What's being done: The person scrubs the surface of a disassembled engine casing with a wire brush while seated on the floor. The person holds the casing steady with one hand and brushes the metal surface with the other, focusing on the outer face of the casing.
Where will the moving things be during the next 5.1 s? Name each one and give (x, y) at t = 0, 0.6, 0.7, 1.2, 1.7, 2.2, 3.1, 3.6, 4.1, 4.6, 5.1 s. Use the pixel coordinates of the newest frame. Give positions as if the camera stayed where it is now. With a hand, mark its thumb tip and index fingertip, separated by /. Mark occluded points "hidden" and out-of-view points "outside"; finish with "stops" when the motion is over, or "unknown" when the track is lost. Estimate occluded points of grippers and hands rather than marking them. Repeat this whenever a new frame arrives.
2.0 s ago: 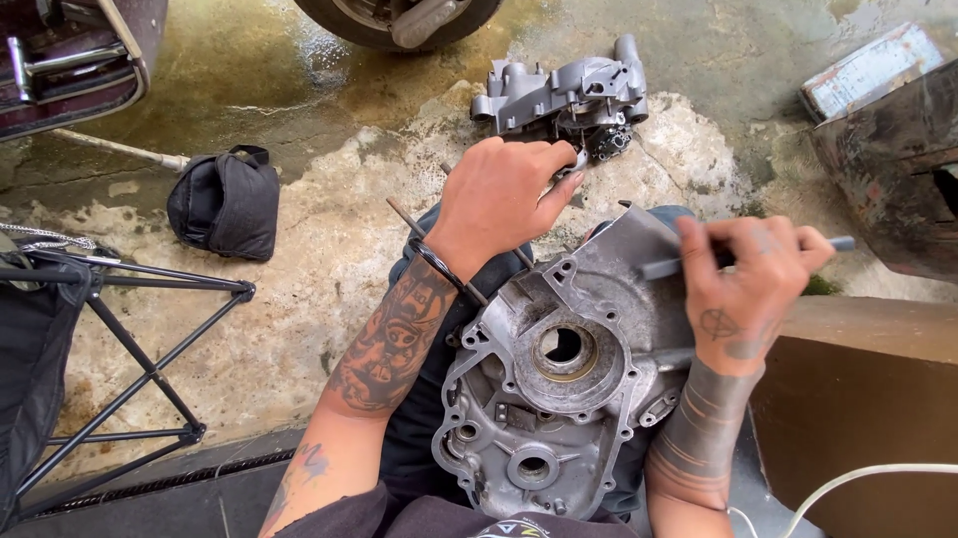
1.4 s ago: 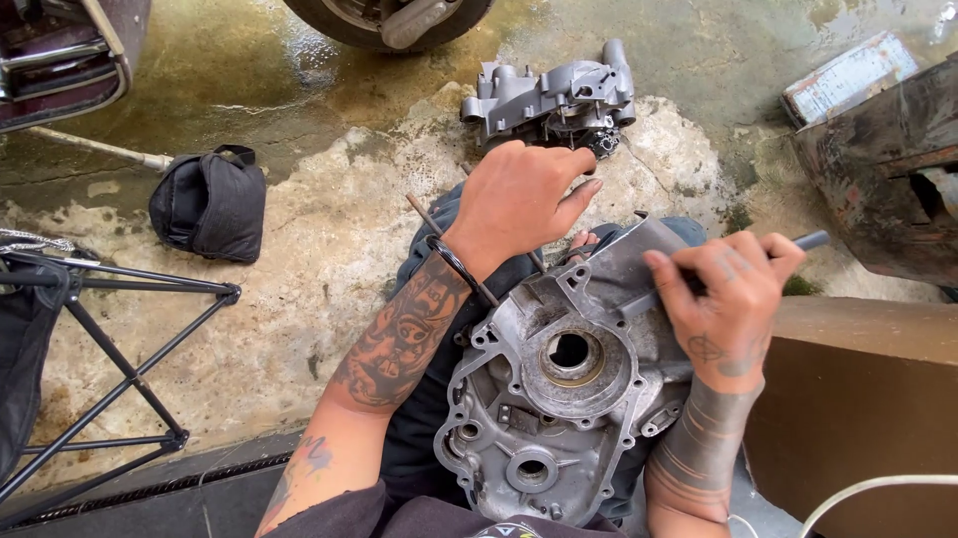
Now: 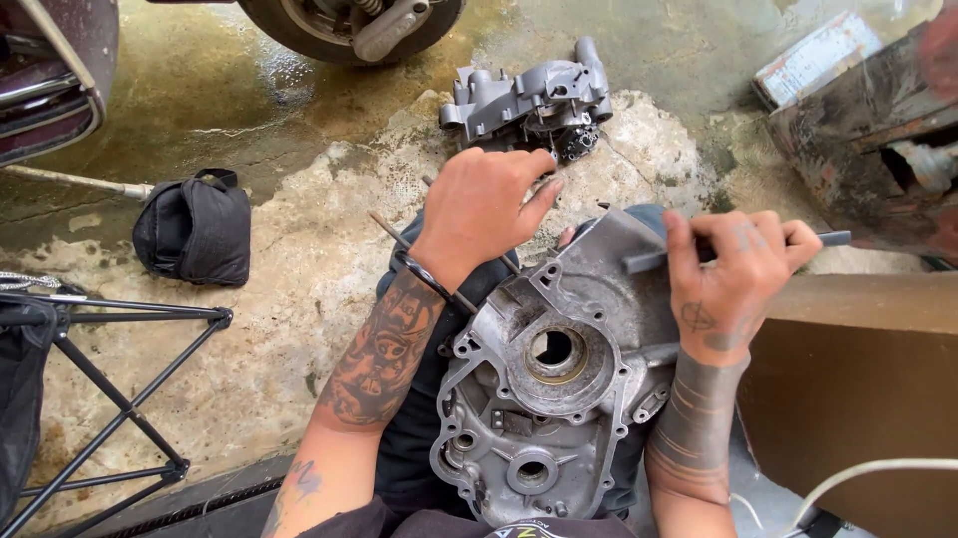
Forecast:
dark-handled wire brush: (733, 251) (733, 233) (751, 236) (712, 321) (866, 369) (732, 339) (704, 381) (700, 412) (697, 404) (723, 356) (715, 354)
right hand: (666, 208)/(686, 244) (640, 205)/(674, 222) (651, 204)/(691, 228) (647, 268)/(674, 300) (924, 420)/(879, 363) (735, 360)/(741, 332) (675, 391)/(679, 349) (658, 395)/(664, 363) (660, 393)/(670, 359) (716, 357)/(731, 330) (706, 353)/(717, 324)

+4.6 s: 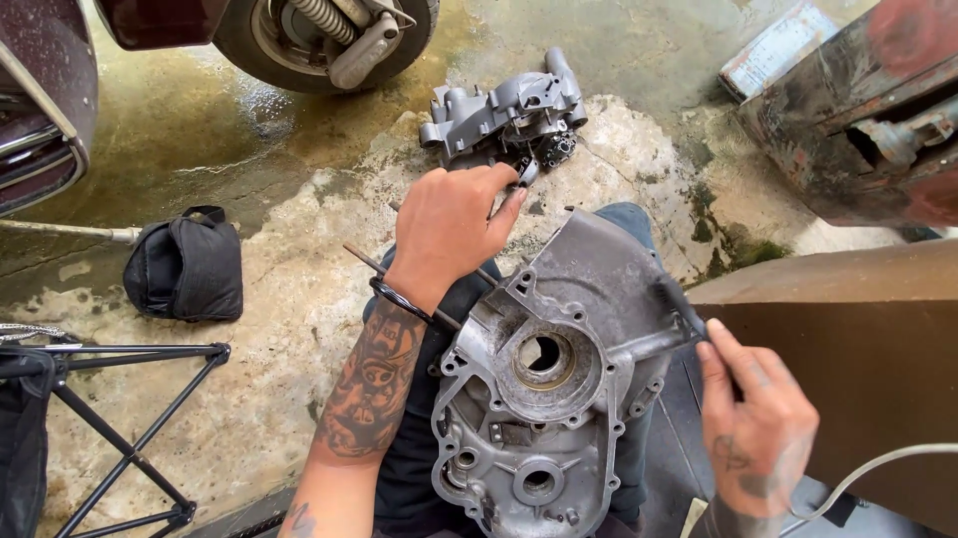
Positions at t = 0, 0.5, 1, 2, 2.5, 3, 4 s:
dark-handled wire brush: (709, 347) (701, 345) (665, 342) (674, 314) (677, 304) (669, 286) (659, 285)
right hand: (703, 348)/(715, 320) (692, 345)/(700, 315) (655, 347)/(658, 313) (660, 322)/(664, 287) (661, 306)/(670, 274) (659, 295)/(665, 265) (636, 291)/(628, 272)

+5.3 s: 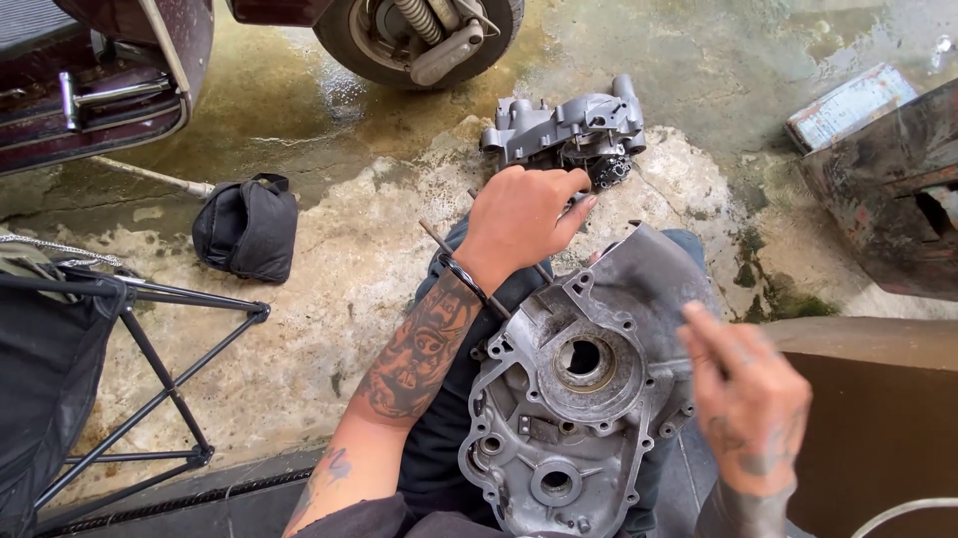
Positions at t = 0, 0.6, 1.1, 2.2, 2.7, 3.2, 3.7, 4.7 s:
dark-handled wire brush: (704, 338) (673, 336) (679, 339) (728, 364) (694, 338) (700, 340) (703, 328) (683, 327)
right hand: (682, 337)/(692, 305) (655, 342)/(654, 311) (667, 352)/(665, 321) (713, 369)/(702, 344) (667, 337)/(668, 306) (676, 349)/(672, 321) (689, 335)/(680, 303) (665, 319)/(652, 304)

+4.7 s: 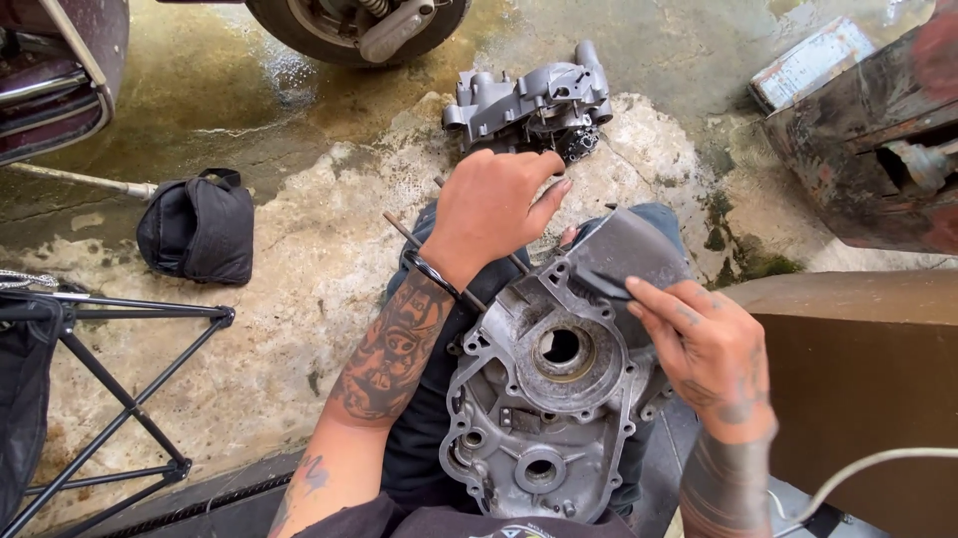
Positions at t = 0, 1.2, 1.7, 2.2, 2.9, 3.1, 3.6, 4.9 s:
dark-handled wire brush: (659, 306) (721, 265) (703, 313) (723, 351) (729, 332) (715, 324) (723, 253) (713, 225)
right hand: (640, 300)/(626, 286) (696, 255)/(706, 236) (684, 313)/(685, 291) (701, 352)/(696, 335) (690, 335)/(672, 327) (676, 316)/(667, 304) (681, 241)/(671, 237) (690, 211)/(677, 210)

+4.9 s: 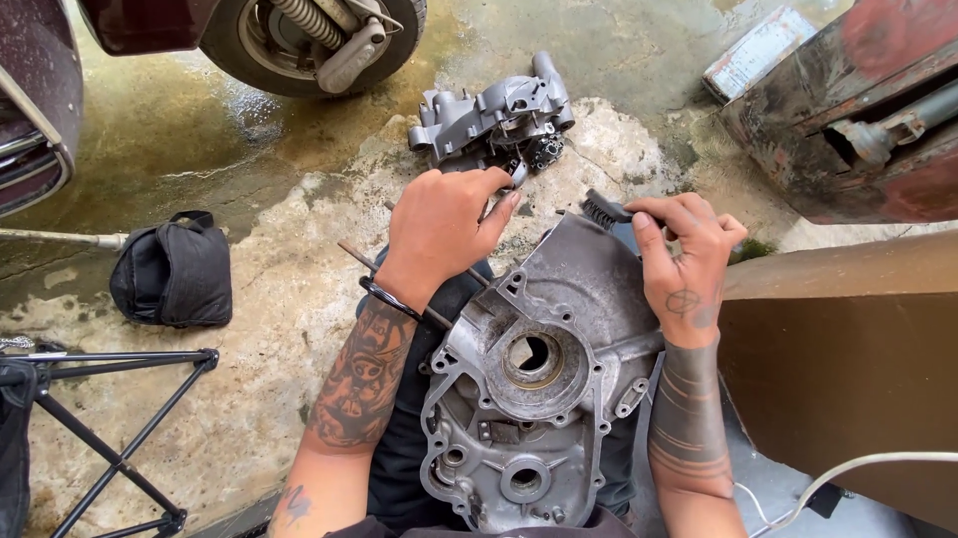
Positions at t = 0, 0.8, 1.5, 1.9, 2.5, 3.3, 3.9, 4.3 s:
dark-handled wire brush: (662, 221) (649, 250) (657, 236) (659, 232) (652, 241) (673, 236) (661, 244) (668, 238)
right hand: (638, 210)/(627, 210) (598, 248)/(610, 257) (609, 231)/(611, 231) (610, 221)/(616, 218) (599, 234)/(607, 236) (625, 221)/(632, 228) (609, 236)/(617, 244) (622, 222)/(629, 233)

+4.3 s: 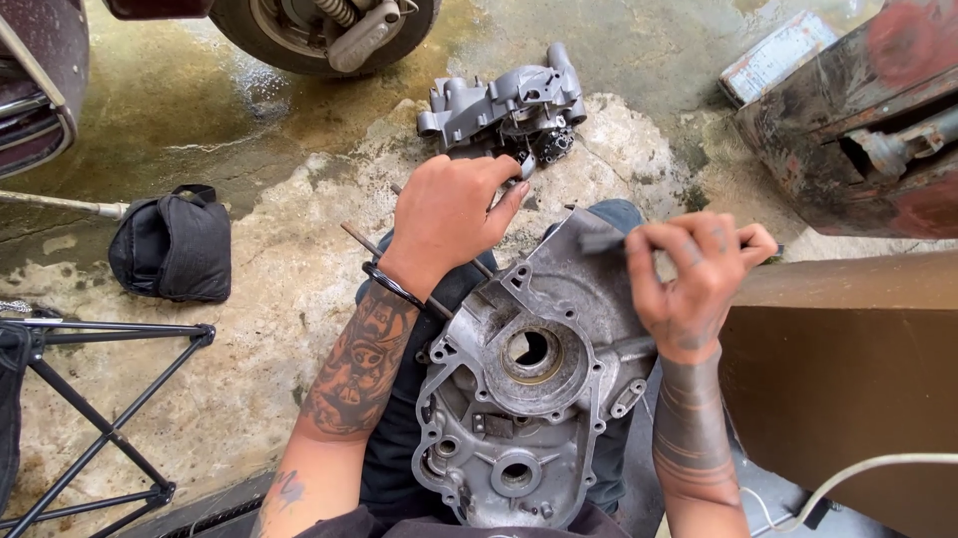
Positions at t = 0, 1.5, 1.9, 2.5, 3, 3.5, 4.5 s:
dark-handled wire brush: (677, 244) (656, 253) (678, 244) (648, 258) (691, 250) (647, 265) (650, 260)
right hand: (630, 224)/(637, 236) (618, 238)/(624, 253) (633, 226)/(639, 237) (606, 243)/(621, 257) (651, 228)/(659, 244) (590, 254)/(611, 273) (589, 250)/(606, 257)

